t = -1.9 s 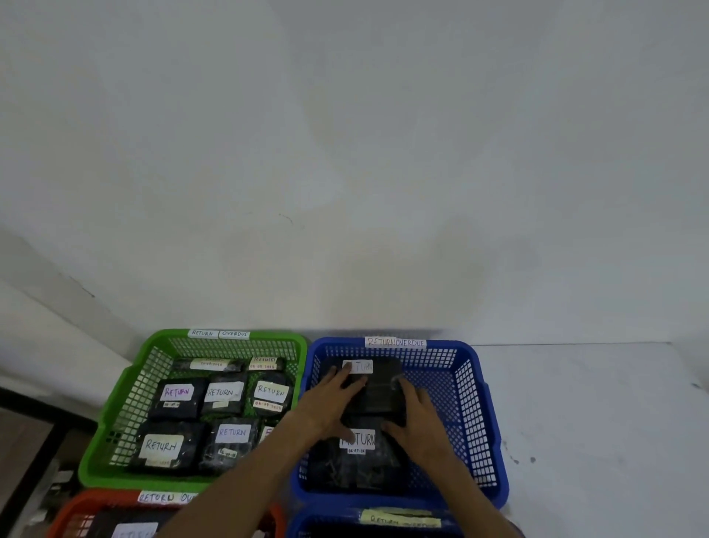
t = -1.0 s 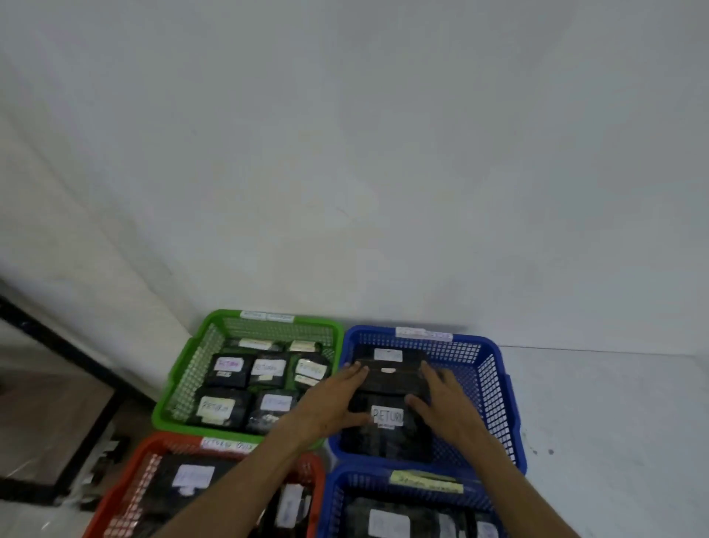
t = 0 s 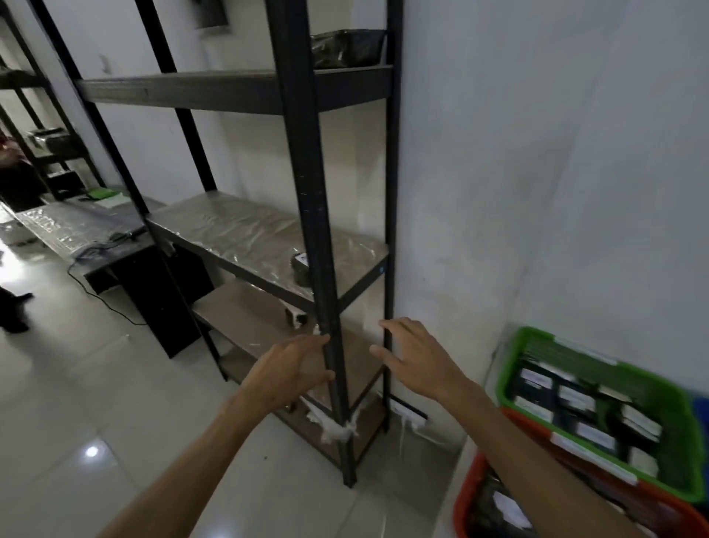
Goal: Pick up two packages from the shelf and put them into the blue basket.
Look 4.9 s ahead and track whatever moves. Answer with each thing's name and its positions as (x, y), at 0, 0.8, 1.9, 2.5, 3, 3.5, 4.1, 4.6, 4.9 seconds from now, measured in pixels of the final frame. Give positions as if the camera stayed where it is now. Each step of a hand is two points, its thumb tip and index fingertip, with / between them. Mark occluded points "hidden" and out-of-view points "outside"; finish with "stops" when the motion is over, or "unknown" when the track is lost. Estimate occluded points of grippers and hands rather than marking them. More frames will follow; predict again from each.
small flat black package with RETURN label: hidden (212, 337) (283, 402) (282, 399) (234, 386) (189, 339) (297, 419) (567, 466) outside
small flat black package with RETURN label: hidden (227, 343) (305, 414) (306, 415) (249, 401) (195, 362) (289, 504) outside outside
left hand: (334, 374)/(334, 337) (201, 333)/(217, 315) (277, 401)/(285, 394) (277, 402)/(283, 397) (224, 389)/(233, 386) (174, 344)/(196, 339) (280, 416)/(300, 413) (542, 463)/(544, 456) outside
right hand: (374, 344)/(382, 320) (239, 321)/(257, 316) (309, 415)/(323, 411) (308, 420)/(315, 421) (252, 406)/(258, 403) (192, 375)/(205, 371) (295, 526)/(317, 513) outside outside

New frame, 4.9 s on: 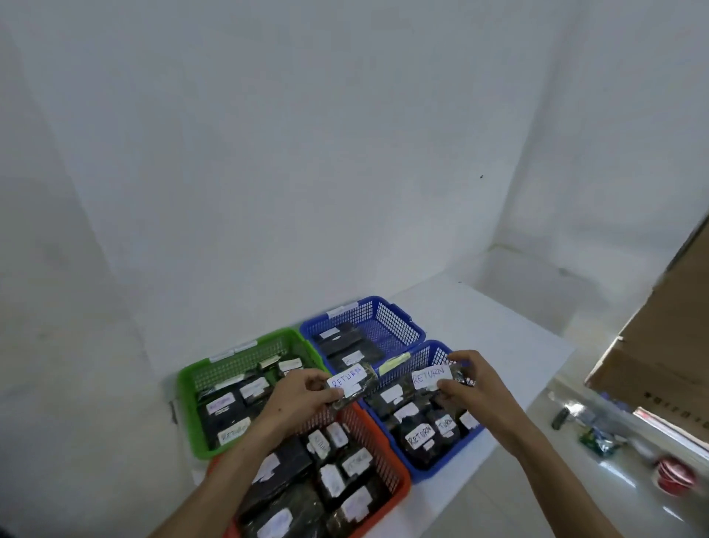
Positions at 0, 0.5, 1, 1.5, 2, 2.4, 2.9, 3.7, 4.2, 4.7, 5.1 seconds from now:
small flat black package with RETURN label: (350, 383) (390, 328) (398, 329) (402, 333) (406, 336) hidden hidden (398, 331) (399, 327) (409, 332) (422, 339)
small flat black package with RETURN label: (432, 377) (432, 312) (415, 302) (409, 302) (384, 333) (384, 346) stops
left hand: (344, 390)/(338, 390) (391, 340)/(381, 340) (402, 339)/(394, 342) (404, 341)/(401, 347) (377, 347)/(373, 337) (381, 349)/(376, 333) (384, 353)/(375, 341) (387, 356)/(376, 335) (386, 350)/(377, 339) (363, 349)/(352, 343) (278, 504)/(260, 495)
right hand: (441, 383)/(446, 362) (435, 313)/(436, 300) (418, 302)/(416, 294) (411, 301)/(408, 293) (385, 328)/(379, 319) (384, 341)/(376, 336) (398, 340)/(383, 330) (397, 347)/(382, 332) (400, 344)/(384, 330) (382, 325)/(372, 317) (296, 427)/(283, 417)

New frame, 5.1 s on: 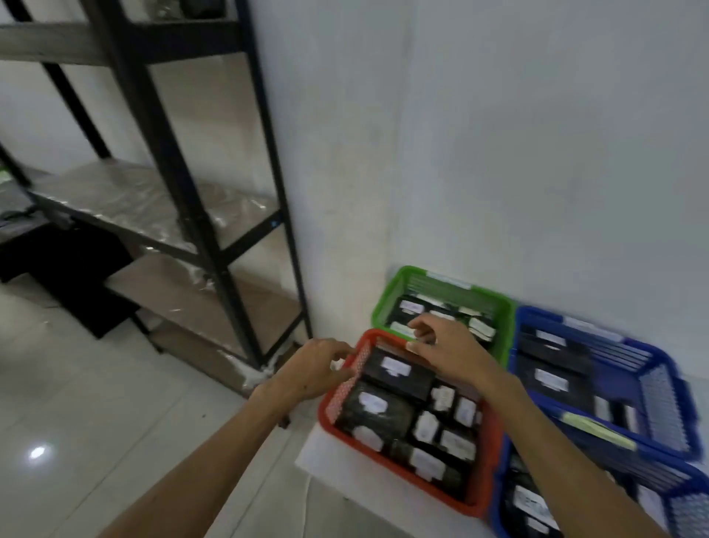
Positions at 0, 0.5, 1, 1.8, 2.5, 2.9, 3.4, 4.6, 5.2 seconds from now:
square black box with large RETURN label: hidden hidden hidden (209, 344) (237, 345) (222, 357) (124, 353) (306, 384) (605, 374)
dark plastic-wrapped package with two white stickers: hidden hidden hidden (224, 356) (256, 358) (239, 369) (135, 366) (352, 486) outside
left hand: (356, 370)/(357, 358) (151, 362)/(156, 342) (84, 311)/(95, 295) (197, 360)/(202, 358) (240, 349)/(241, 343) (223, 366)/(225, 361) (123, 362)/(137, 357) (292, 392)/(313, 387) (614, 378)/(579, 362)
right hand: (410, 346)/(410, 332) (193, 340)/(204, 320) (128, 300)/(148, 291) (216, 369)/(220, 376) (258, 355)/(272, 362) (238, 370)/(253, 376) (140, 380)/(152, 387) (372, 514)/(399, 507) outside

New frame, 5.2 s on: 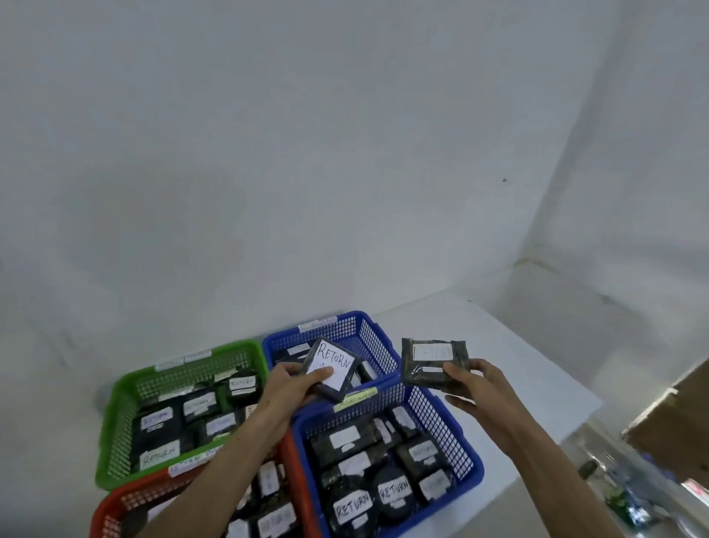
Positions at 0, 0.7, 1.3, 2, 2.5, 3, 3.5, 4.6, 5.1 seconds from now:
small flat black package with RETURN label: hidden (371, 369) (371, 369) (371, 369) (370, 371) (367, 364) (324, 361) (343, 363) (365, 347)
small flat black package with RETURN label: hidden (361, 366) (361, 366) (361, 366) (360, 370) (360, 346) (327, 339) (332, 349) (336, 351)
square black box with large RETURN label: (330, 368) (347, 333) (349, 337) stops
dark plastic-wrapped package with two white stickers: (434, 363) (406, 297) (392, 293) (387, 294) (389, 294) (391, 292) (382, 321) hidden (377, 319)
left hand: (333, 369)/(313, 370) (349, 328)/(339, 347) (346, 338)/(338, 341) (372, 367)/(362, 358) (373, 365)/(364, 350) (368, 360)/(360, 347) (328, 341)/(315, 337) (330, 349)/(322, 354) (333, 350)/(326, 357)
right hand: (447, 365)/(449, 364) (403, 312)/(405, 314) (389, 311)/(391, 313) (386, 313)/(389, 314) (387, 313)/(390, 313) (389, 312)/(391, 311) (370, 343)/(366, 334) (346, 367)/(348, 355) (372, 343)/(375, 343)

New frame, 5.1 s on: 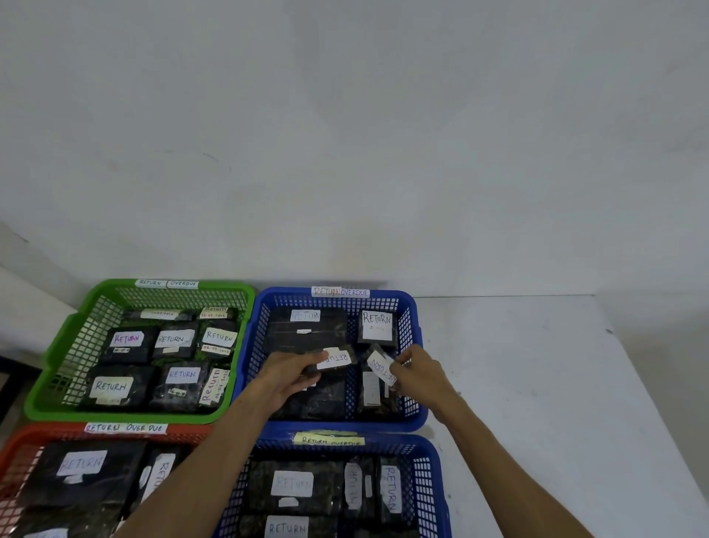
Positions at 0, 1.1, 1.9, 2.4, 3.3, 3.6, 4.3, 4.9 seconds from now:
small flat black package with RETURN label: (381, 366) (374, 379) (383, 370) (382, 363) (380, 352) (372, 353) (370, 347) (369, 353)
small flat black package with RETURN label: (332, 359) (332, 364) (356, 383) (359, 387) stops
left hand: (329, 357)/(321, 356) (329, 366)/(323, 372) (350, 382)/(337, 384) (354, 409)/(359, 365) (357, 380)/(353, 347) (361, 348)/(362, 335) (368, 335)/(342, 321) (363, 353)/(369, 342)
right hand: (393, 366)/(399, 365) (364, 392)/(366, 383) (386, 377)/(373, 354) (386, 393)/(382, 363) (387, 361)/(389, 341) (377, 361)/(375, 342) (369, 358)/(383, 323) (388, 360)/(379, 327)

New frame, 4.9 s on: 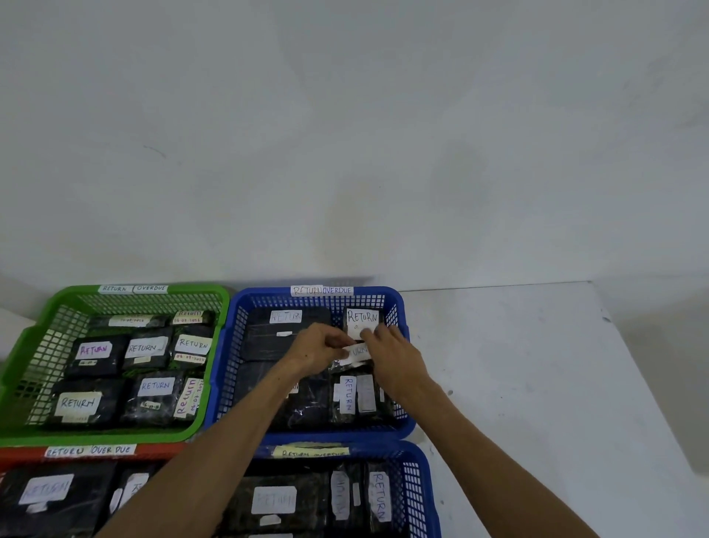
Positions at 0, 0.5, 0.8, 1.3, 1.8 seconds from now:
left hand: (347, 356)/(353, 343) (341, 362)/(342, 339) stops
right hand: (374, 363)/(363, 327) (377, 384)/(377, 354) (378, 383)/(377, 353) (377, 361)/(374, 336) (379, 361)/(377, 344)

